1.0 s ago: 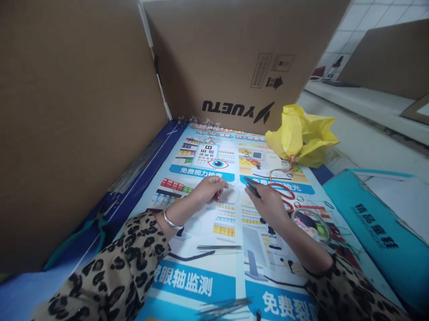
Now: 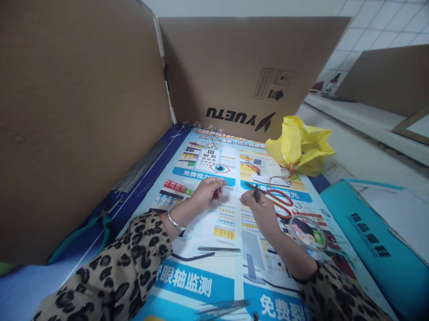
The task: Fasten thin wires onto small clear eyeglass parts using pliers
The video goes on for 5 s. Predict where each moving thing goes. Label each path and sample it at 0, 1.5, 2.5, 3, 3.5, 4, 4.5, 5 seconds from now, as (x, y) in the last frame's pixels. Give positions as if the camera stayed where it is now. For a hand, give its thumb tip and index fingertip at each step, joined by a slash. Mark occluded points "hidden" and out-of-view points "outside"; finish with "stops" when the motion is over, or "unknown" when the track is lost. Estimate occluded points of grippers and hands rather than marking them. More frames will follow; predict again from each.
yellow-handled pliers: (257, 195) (249, 197) (247, 199) (247, 200) (246, 200) stops
thin wire ring: (230, 196) (234, 199) (234, 201) (234, 201) (234, 202) stops
left hand: (226, 183)/(226, 186) (231, 196)/(234, 200) (233, 197)/(234, 201) (233, 196)/(233, 202) (232, 198)/(233, 205) stops
right hand: (245, 194)/(244, 198) (254, 198)/(251, 192) (252, 199)/(250, 194) (251, 199)/(249, 194) (251, 200)/(249, 197) (252, 200)/(250, 199) (254, 200)/(252, 203) (254, 202)/(253, 206)

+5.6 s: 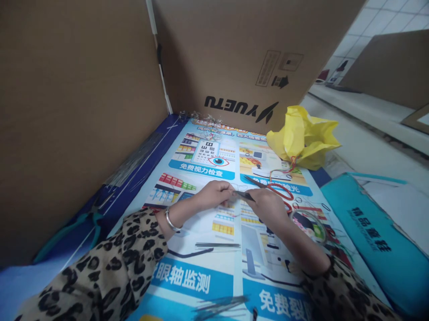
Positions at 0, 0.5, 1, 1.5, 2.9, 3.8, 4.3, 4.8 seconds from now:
yellow-handled pliers: (247, 196) (247, 196) (247, 195) (249, 196) (249, 199) (252, 195) (252, 195) (254, 190)
thin wire ring: (233, 200) (231, 201) (232, 201) (229, 194) (227, 192) (232, 197) (233, 201) (234, 200)
left hand: (234, 193)/(234, 199) (231, 192)/(232, 197) (229, 193)/(231, 199) (225, 187)/(227, 191) (222, 182)/(224, 184) (229, 192)/(229, 196) (231, 194)/(230, 198) (231, 192)/(231, 194)

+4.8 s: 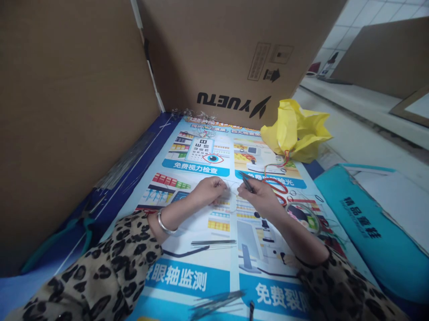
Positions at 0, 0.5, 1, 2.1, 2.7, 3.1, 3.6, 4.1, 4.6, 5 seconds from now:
yellow-handled pliers: (249, 185) (247, 186) (244, 189) (244, 189) (244, 184) (242, 184) (244, 181) (252, 180) (249, 185) (239, 191)
thin wire ring: (229, 197) (229, 197) (227, 202) (227, 204) (226, 202) (225, 201) (226, 201) (224, 194) stops
left hand: (226, 189)/(226, 190) (228, 190)/(227, 190) (234, 198)/(227, 197) (231, 201)/(233, 203) (230, 197)/(229, 199) (227, 196)/(227, 198) (227, 196)/(228, 198) (221, 187)/(219, 191) (219, 186)/(220, 190) (222, 189)/(223, 192)
right hand: (239, 188)/(244, 194) (238, 191)/(241, 195) (234, 193)/(238, 199) (233, 192)/(236, 197) (232, 188)/(234, 192) (232, 187)/(233, 190) (233, 182)/(233, 187) (240, 180)/(237, 186) (237, 185)/(240, 191) (242, 192)/(245, 191)

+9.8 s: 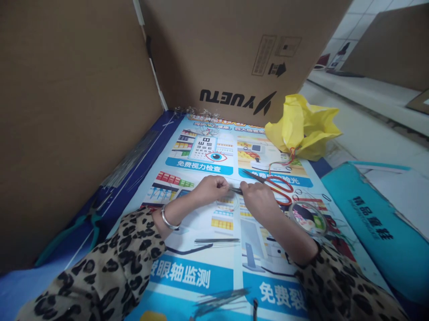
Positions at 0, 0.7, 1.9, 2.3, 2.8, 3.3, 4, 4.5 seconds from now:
yellow-handled pliers: (239, 191) (241, 189) (242, 190) (240, 192) (239, 191) (236, 190) (236, 190) (250, 191)
right hand: (250, 192)/(246, 191) (247, 192)/(241, 183) (247, 192)/(240, 184) (248, 193)/(244, 192) (250, 192)/(246, 192) (248, 193)/(244, 192) (247, 194)/(243, 191) (263, 196)/(256, 195)

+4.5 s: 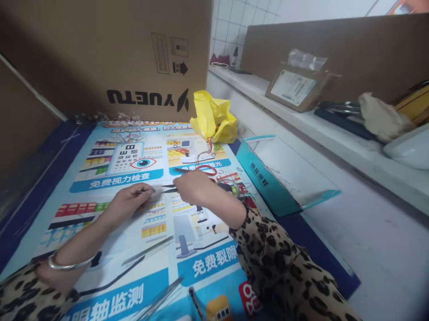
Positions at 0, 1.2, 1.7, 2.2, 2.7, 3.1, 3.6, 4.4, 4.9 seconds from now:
yellow-handled pliers: (174, 188) (274, 158) (279, 174) (282, 164) (285, 150) (198, 185) (183, 183) (163, 187) (168, 182)
thin wire ring: hidden hidden hidden hidden (277, 167) (196, 195) (180, 194) (156, 201) (153, 201)
right hand: (185, 189)/(182, 189) (274, 166)/(274, 162) (291, 184)/(285, 182) (286, 175)/(280, 170) (287, 161)/(279, 161) (203, 195)/(203, 194) (188, 191)/(185, 189) (160, 198)/(162, 199) (163, 192)/(166, 193)

